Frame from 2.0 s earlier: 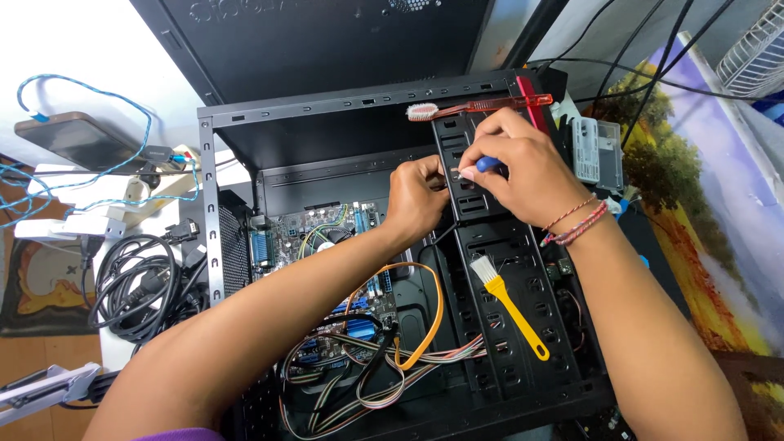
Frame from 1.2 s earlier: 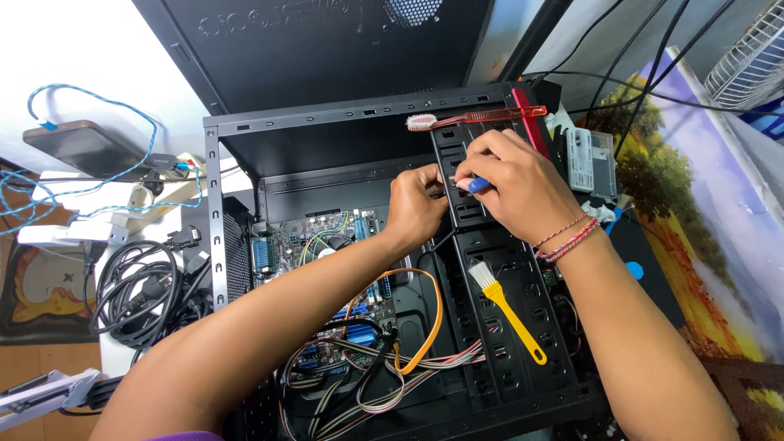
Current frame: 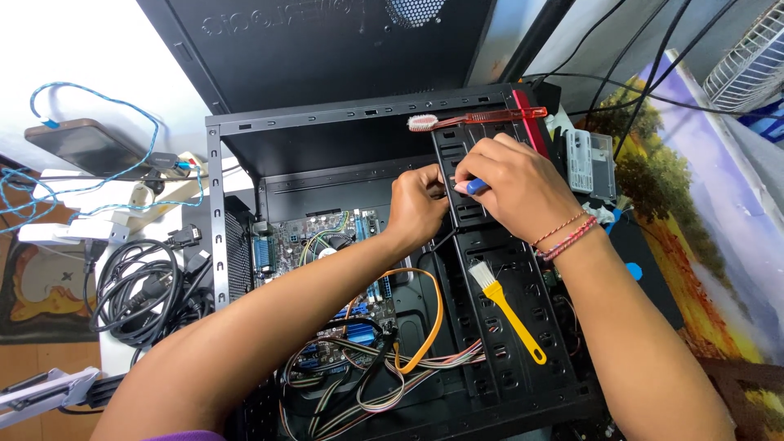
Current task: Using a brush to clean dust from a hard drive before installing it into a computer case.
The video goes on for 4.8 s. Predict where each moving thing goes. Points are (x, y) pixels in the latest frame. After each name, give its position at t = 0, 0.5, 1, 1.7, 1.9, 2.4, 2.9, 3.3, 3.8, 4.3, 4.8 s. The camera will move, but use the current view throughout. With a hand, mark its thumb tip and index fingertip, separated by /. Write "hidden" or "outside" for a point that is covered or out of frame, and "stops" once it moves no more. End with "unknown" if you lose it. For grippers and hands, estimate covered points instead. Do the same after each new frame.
blue-handled screwdriver: (475, 186) (484, 173) (480, 184) (488, 181) (482, 181) (486, 179) (486, 175) (483, 179) stops
right hand: (462, 189)/(470, 181) (461, 172)/(475, 164) (462, 185)/(467, 177) (462, 186)/(468, 175) (459, 185)/(472, 176) (460, 184)/(465, 177) (453, 182)/(467, 171) (458, 185)/(470, 177) stops

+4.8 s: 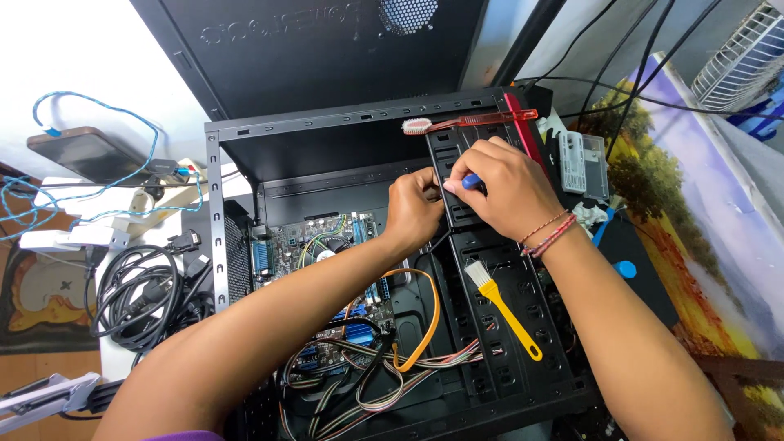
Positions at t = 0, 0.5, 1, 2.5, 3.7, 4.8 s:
blue-handled screwdriver: (470, 181) (493, 158) (480, 152) (463, 155) (465, 160) (465, 162)
right hand: (450, 188)/(464, 181) (513, 133)/(481, 164) (461, 165)/(464, 167) (450, 173)/(447, 133) (467, 151)/(460, 119) (470, 146)/(457, 120)

